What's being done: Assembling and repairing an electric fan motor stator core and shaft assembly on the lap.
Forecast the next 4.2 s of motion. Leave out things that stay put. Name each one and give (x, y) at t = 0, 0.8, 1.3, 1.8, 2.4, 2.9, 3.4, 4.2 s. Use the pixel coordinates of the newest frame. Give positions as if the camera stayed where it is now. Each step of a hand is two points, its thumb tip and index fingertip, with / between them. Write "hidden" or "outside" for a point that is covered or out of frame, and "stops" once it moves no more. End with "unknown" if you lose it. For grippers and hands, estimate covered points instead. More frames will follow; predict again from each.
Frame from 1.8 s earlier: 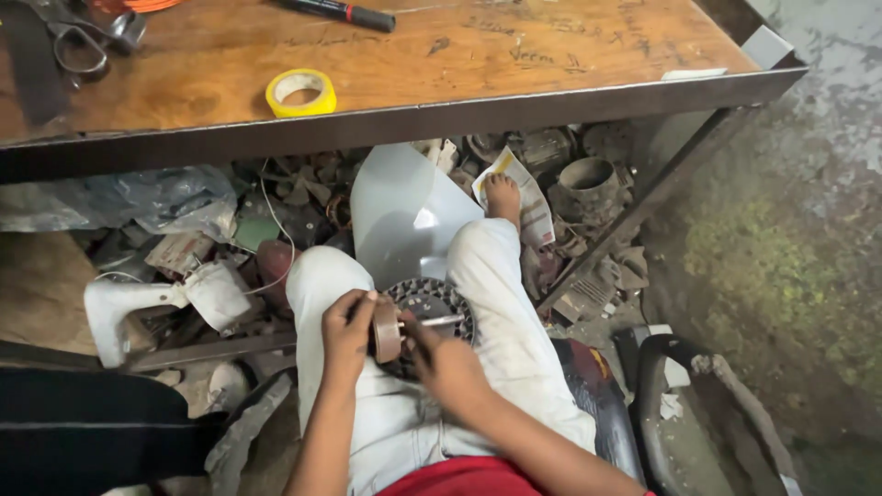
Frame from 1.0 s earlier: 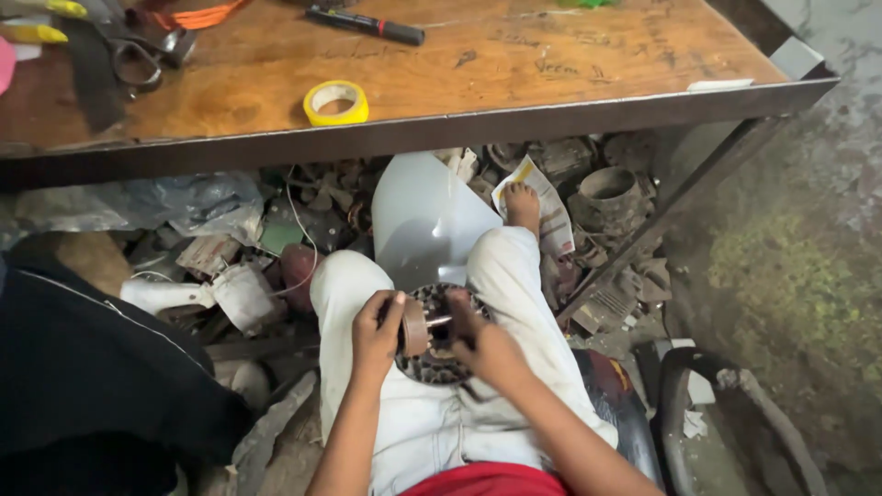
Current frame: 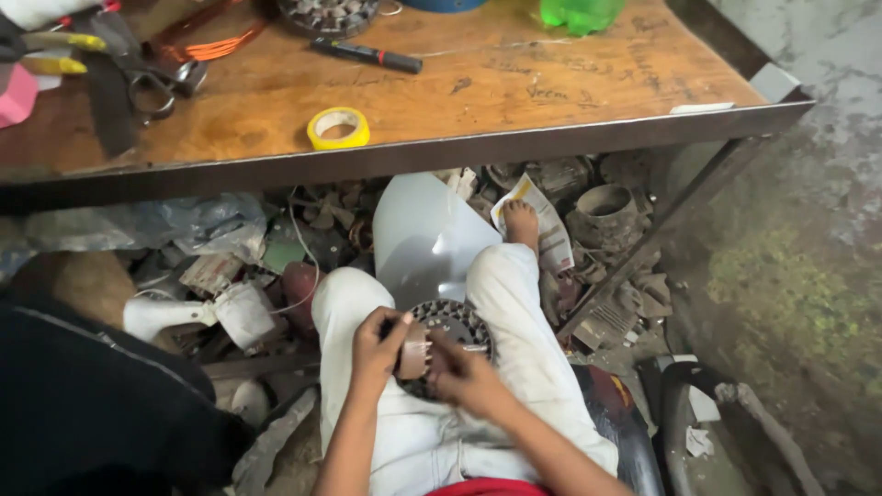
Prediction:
dark reddish sandpaper piece: (442, 347) (466, 346) (454, 353) (460, 346) (463, 344) (445, 350) (460, 340) (440, 351)
left hand: (410, 320)/(407, 326) (403, 317)/(403, 325) (403, 320)/(404, 327) (405, 318)/(404, 327) (414, 320)/(410, 326) (423, 334)/(416, 322) (433, 354)/(428, 327) (422, 340)/(416, 320)
right hand: (436, 380)/(431, 335) (449, 395)/(460, 329) (463, 365)/(457, 335) (459, 354)/(461, 328) (466, 373)/(459, 324) (454, 379)/(442, 334) (467, 368)/(457, 325) (448, 379)/(435, 337)

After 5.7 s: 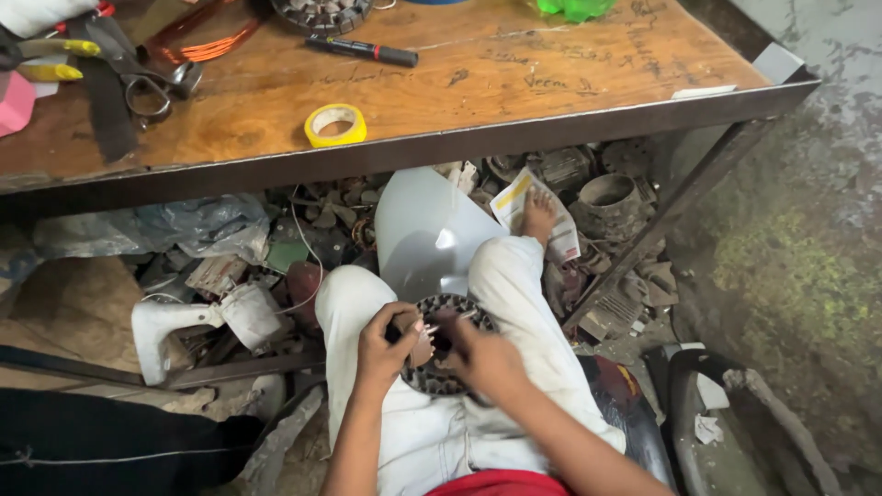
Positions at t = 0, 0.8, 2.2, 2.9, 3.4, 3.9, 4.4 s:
dark reddish sandpaper piece: (448, 325) (454, 337) (446, 352) (445, 352) (471, 324) (450, 338) (462, 323)
right hand: (449, 364)/(454, 330) (453, 364)/(453, 329) (450, 363)/(444, 331) (452, 368)/(443, 337) (469, 351)/(464, 313) (454, 356)/(442, 322) (459, 349)/(448, 321)

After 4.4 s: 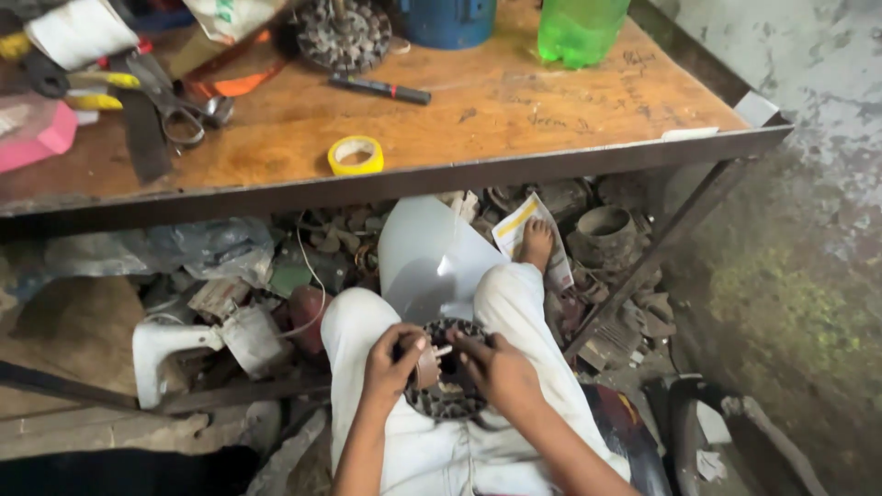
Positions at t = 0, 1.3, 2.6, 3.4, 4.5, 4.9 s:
dark reddish sandpaper piece: (464, 343) (456, 357) (455, 365) (463, 359) (467, 335) (459, 346)

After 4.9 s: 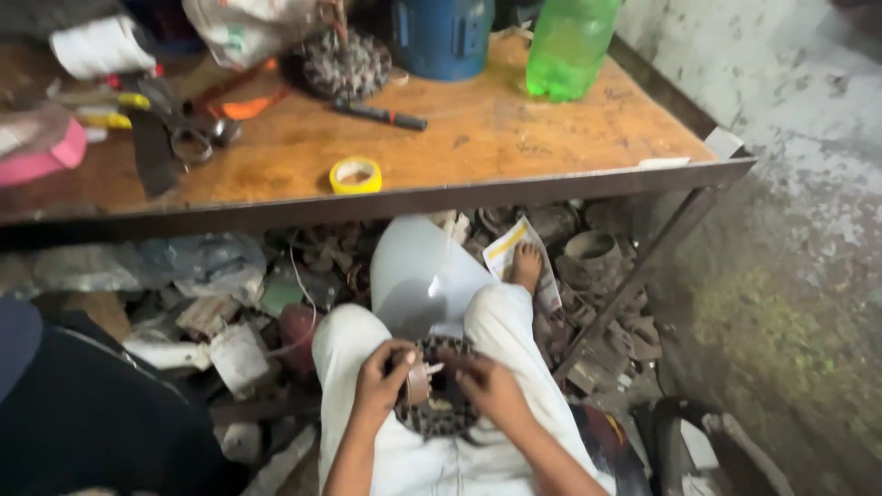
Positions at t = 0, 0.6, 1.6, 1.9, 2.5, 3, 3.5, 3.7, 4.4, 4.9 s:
dark reddish sandpaper piece: (453, 362) (463, 350) (456, 349) (447, 359) (439, 373) (464, 352) (449, 367) (455, 364) (449, 368) (462, 352)
right hand: (459, 381)/(450, 362) (463, 372)/(451, 347) (458, 379)/(453, 356) (453, 383)/(455, 370) (455, 401)/(439, 364) (465, 380)/(455, 347) (461, 396)/(449, 358) (465, 395)/(449, 359) (465, 387)/(456, 343) (465, 381)/(455, 349)

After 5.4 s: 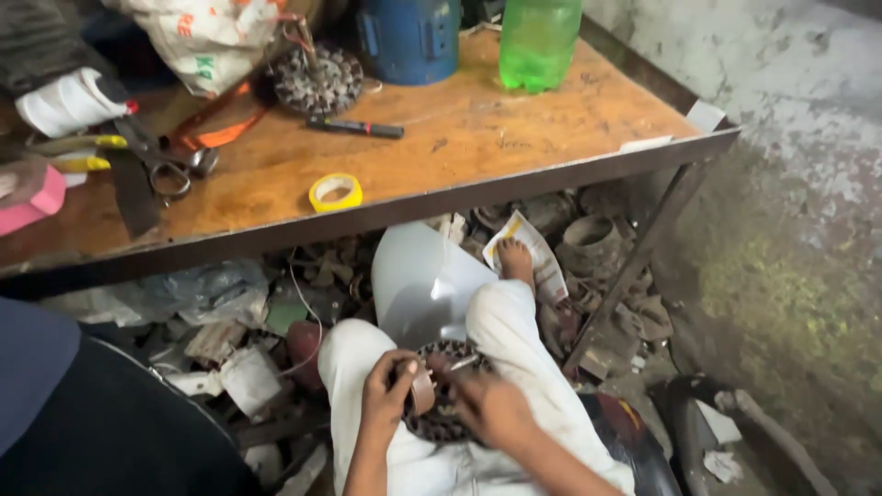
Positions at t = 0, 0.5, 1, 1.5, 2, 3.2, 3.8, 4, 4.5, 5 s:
dark reddish sandpaper piece: (441, 366) (457, 348) (448, 370) (459, 356) (450, 369) (460, 359) (448, 360) (447, 370) (456, 350) (449, 374)
right hand: (460, 397)/(444, 361) (462, 382)/(453, 353) (462, 387)/(448, 354) (463, 390)/(454, 358) (466, 391)/(453, 355) (460, 396)/(461, 365) (459, 400)/(461, 369) (461, 400)/(458, 361) (465, 394)/(458, 358) (462, 401)/(463, 369)

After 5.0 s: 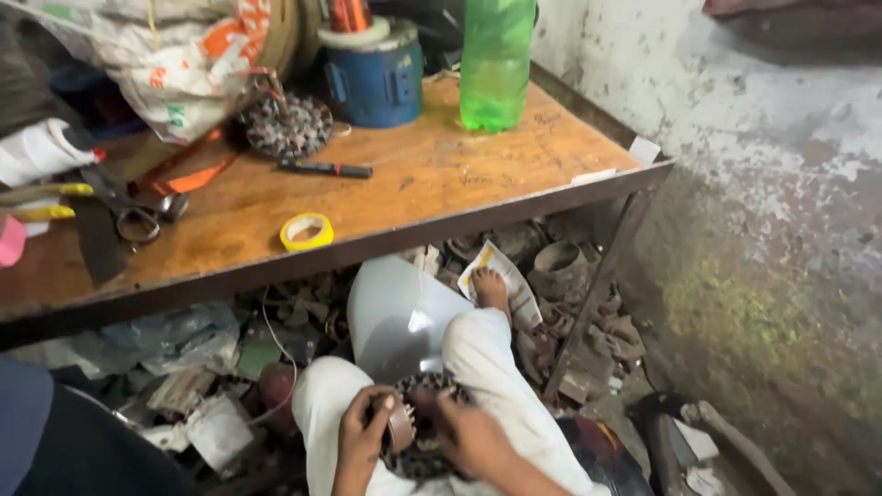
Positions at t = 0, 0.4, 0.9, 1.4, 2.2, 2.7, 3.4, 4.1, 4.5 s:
dark reddish sandpaper piece: (427, 401) (415, 406) (434, 380) (423, 396) (423, 405) (435, 378) stops
right hand: (441, 428)/(441, 395) (438, 431)/(433, 401) (449, 417)/(443, 395) (442, 416)/(437, 389) (440, 425)/(429, 393) (450, 408)/(444, 390) (451, 403)/(447, 376) (441, 412)/(424, 371) (446, 419)/(434, 375)

